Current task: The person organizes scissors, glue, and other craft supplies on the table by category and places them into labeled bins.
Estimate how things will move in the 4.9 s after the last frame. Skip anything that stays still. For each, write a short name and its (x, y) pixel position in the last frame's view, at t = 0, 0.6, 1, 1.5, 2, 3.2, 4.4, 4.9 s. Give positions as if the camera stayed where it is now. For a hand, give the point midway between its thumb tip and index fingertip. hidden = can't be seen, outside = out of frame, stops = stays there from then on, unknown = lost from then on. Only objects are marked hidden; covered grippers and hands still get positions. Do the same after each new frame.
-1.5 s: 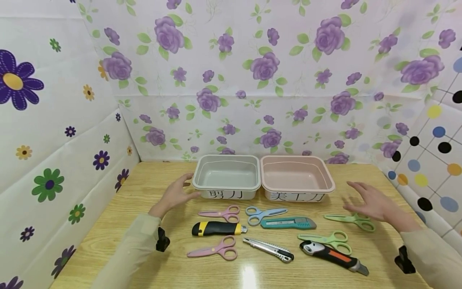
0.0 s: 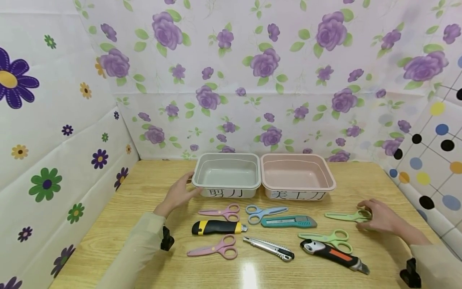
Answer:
green scissors: (352, 218) (352, 218) (352, 217) (349, 214) (350, 210) (328, 187) (295, 179) (283, 176)
right hand: (349, 214) (352, 217) (353, 217) (351, 214) (353, 209) (330, 185) (297, 176) (286, 173)

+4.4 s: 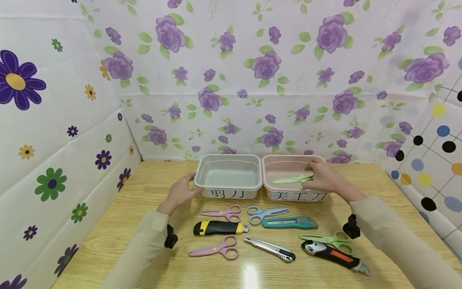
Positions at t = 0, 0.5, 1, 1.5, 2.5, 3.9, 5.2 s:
green scissors: (296, 180) (284, 177) (274, 177) (263, 175) (242, 175) hidden (243, 185)
right hand: (298, 177) (287, 174) (277, 175) (265, 173) (247, 173) (237, 173) (258, 170)

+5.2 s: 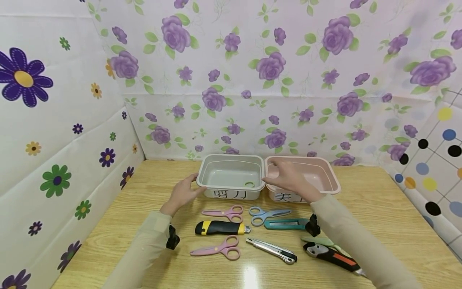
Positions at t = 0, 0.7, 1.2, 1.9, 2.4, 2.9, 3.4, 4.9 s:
green scissors: (324, 242) (324, 242) (324, 242) (324, 242) (324, 242) (333, 240) (335, 238) (338, 226)
right hand: (261, 171) (287, 178) (299, 186) (314, 210) (331, 233) (332, 240) (334, 239) (338, 215)

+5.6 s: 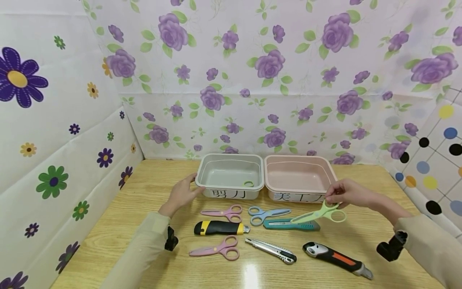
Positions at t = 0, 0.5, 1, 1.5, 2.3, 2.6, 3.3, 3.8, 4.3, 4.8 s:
green scissors: (321, 213) (305, 201) (289, 192) (277, 186) (262, 176) (255, 175) (246, 175) (241, 182) stops
right hand: (321, 199) (306, 188) (290, 179) (278, 172) (264, 164) (258, 164) (248, 166) (244, 163) (252, 161) (257, 167)

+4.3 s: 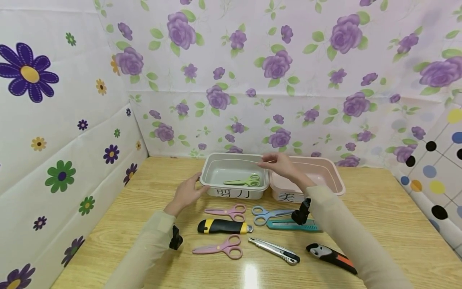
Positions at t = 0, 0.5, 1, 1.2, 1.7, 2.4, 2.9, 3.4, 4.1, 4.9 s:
right hand: (256, 161) (262, 167) (258, 186) (260, 195) (268, 208) (273, 210) (276, 209) (276, 211) stops

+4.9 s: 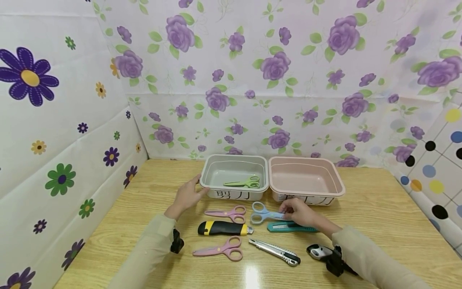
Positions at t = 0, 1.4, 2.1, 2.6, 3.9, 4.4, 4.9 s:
blue scissors: (270, 214) (263, 189) (256, 180) (249, 175) (243, 176) (242, 175) (239, 175)
right hand: (277, 213) (272, 190) (264, 179) (257, 176) (253, 178) (251, 176) (247, 177)

